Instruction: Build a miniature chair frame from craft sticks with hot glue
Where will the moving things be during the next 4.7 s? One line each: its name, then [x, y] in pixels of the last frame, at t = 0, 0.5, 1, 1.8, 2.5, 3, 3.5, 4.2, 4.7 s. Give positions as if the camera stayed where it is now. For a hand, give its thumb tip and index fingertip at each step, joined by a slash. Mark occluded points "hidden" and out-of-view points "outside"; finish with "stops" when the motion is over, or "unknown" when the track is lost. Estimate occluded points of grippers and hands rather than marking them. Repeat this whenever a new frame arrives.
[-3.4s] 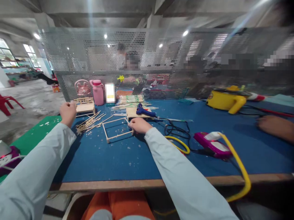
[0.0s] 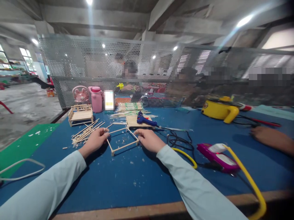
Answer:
rectangular craft stick frame: [123, 140] [122, 142] [122, 141] [121, 141] [121, 141] [120, 140] [119, 140] [120, 139] [117, 135]
thin wooden craft stick: hidden hidden hidden hidden hidden [109, 133] [117, 142] [129, 137] [137, 129]
left hand: [111, 135]/[110, 133] [110, 134]/[109, 132] [110, 134]/[110, 132] [104, 133]/[104, 130] [91, 130]/[90, 132] [105, 128]/[102, 128] [118, 142]/[114, 142] [111, 153]/[111, 141] [107, 143]/[107, 140]
right hand: [140, 138]/[133, 138] [140, 129]/[137, 132] [138, 128]/[141, 137] [135, 129]/[137, 137] [132, 136]/[131, 134] [132, 132]/[131, 130] [128, 148]/[125, 149] [138, 146]/[137, 147] [140, 140]/[143, 140]

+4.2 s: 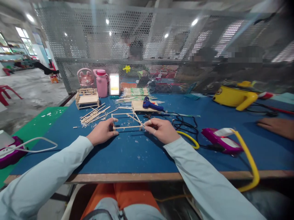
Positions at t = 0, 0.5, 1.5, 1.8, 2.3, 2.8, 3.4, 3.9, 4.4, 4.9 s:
rectangular craft stick frame: [127, 122] [125, 117] [123, 113] [124, 113] [122, 112] [122, 114] [124, 114] [124, 115] [123, 115] [124, 119]
thin wooden craft stick: [136, 120] [145, 112] [201, 94] [140, 111] [123, 111] [123, 113] [125, 116] [125, 116] [125, 116] [127, 128]
left hand: [118, 133]/[118, 123] [114, 124]/[114, 122] [115, 117]/[114, 115] [113, 115]/[114, 112] [115, 117]/[114, 110] [115, 117]/[114, 113] [114, 116]/[113, 113] [114, 116]/[113, 113] [114, 116]/[113, 113] [113, 129]/[115, 123]
right hand: [145, 127]/[144, 129] [147, 122]/[149, 122] [173, 105]/[173, 108] [147, 121]/[146, 117] [137, 113]/[137, 115] [135, 115]/[135, 116] [141, 118]/[140, 113] [146, 112]/[146, 116] [140, 116]/[140, 114] [149, 121]/[147, 116]

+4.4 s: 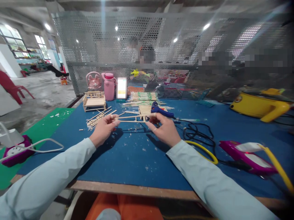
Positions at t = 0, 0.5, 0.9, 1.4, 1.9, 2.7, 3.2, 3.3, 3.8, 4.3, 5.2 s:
thin wooden craft stick: [132, 122] [134, 135] [134, 135] [134, 135] [134, 135] [132, 136] [136, 132] [138, 131] [134, 120] [135, 136] [134, 129]
left hand: [121, 121]/[120, 117] [119, 134]/[121, 128] [130, 124]/[131, 116] [111, 108]/[106, 113] [107, 118]/[104, 121] [113, 135]/[119, 122] [132, 132]/[132, 131] [134, 133]/[134, 135] [140, 125]/[141, 130] [112, 131]/[116, 119] [122, 129]/[121, 122]
right hand: [149, 122]/[148, 120] [158, 128]/[156, 122] [153, 132]/[145, 124] [211, 101]/[221, 95] [145, 138]/[147, 136] [145, 136]/[148, 140] [149, 129]/[151, 133] [148, 128]/[150, 132] [141, 131]/[138, 130] [145, 136]/[144, 138] [145, 130]/[142, 130]

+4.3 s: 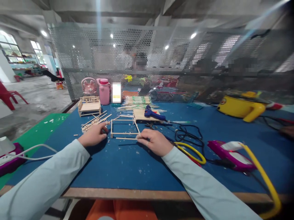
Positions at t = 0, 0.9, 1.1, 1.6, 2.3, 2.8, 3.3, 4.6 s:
thin wooden craft stick: [127, 139] [126, 132] [126, 132] [125, 134] [126, 139] stops
left hand: [107, 135]/[111, 123] [116, 133]/[115, 126] [116, 133]/[115, 126] [114, 135]/[115, 132] [110, 138]/[115, 132] [110, 139]/[115, 130] [110, 137]/[115, 130] [109, 140]/[115, 126]
right hand: [138, 139]/[137, 141] [138, 133]/[135, 133] [138, 133]/[135, 133] [140, 134]/[141, 137] stops

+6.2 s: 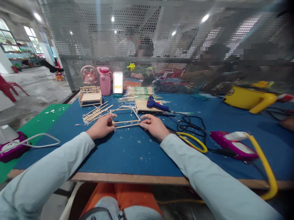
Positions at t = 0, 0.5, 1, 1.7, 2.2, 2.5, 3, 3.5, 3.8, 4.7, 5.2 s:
thin wooden craft stick: [127, 126] [128, 126] [127, 127] [126, 125] [126, 125] [126, 124] [126, 124] [126, 124] [126, 123] [126, 123] [144, 117]
left hand: [114, 128]/[117, 117] [115, 128]/[118, 117] [113, 128]/[116, 118] [112, 126]/[115, 122] [112, 126]/[115, 122] [112, 126]/[116, 120] [113, 127]/[116, 119] [113, 127]/[116, 120] [113, 127]/[116, 120] [113, 126]/[116, 119] [107, 113]/[112, 101]
right hand: [140, 124]/[141, 120] [143, 127]/[141, 121] [142, 126]/[141, 127] [140, 126]/[139, 127] [141, 124]/[139, 127] [140, 123]/[139, 126] [140, 123]/[139, 126] [139, 123]/[142, 120] [138, 123]/[141, 119] [138, 123]/[140, 116] [154, 115]/[158, 106]

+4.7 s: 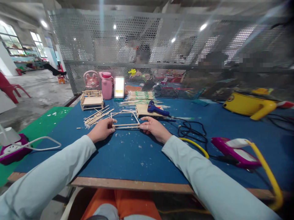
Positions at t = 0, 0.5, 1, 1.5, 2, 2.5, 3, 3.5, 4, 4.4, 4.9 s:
thin wooden craft stick: [127, 127] [145, 122] [139, 127] [136, 126] [143, 132] [146, 133] [148, 136] [126, 111] [131, 114] [133, 118] [136, 122]
blue-handled cutting pliers: [184, 131] [184, 131] [184, 131] [176, 126] [168, 122] [151, 103] [160, 115] [150, 119] [144, 124] [145, 124] [145, 128]
left hand: [114, 130]/[117, 123] [108, 117]/[113, 105] [138, 129]/[138, 131] [137, 128]/[137, 130] [144, 134]/[144, 135] [145, 132]/[146, 134] [149, 137]/[149, 143] [129, 112]/[130, 119] [134, 118]/[133, 128] [135, 122]/[134, 128] [139, 121]/[131, 132]
right hand: [139, 127]/[140, 121] [154, 121]/[159, 111] [140, 126]/[144, 117] [164, 122]/[162, 121] [167, 127]/[165, 127] [160, 111]/[156, 117] [155, 145]/[137, 123] [148, 131]/[143, 116] [150, 136]/[138, 120] [151, 136]/[140, 123] [149, 137]/[142, 123]

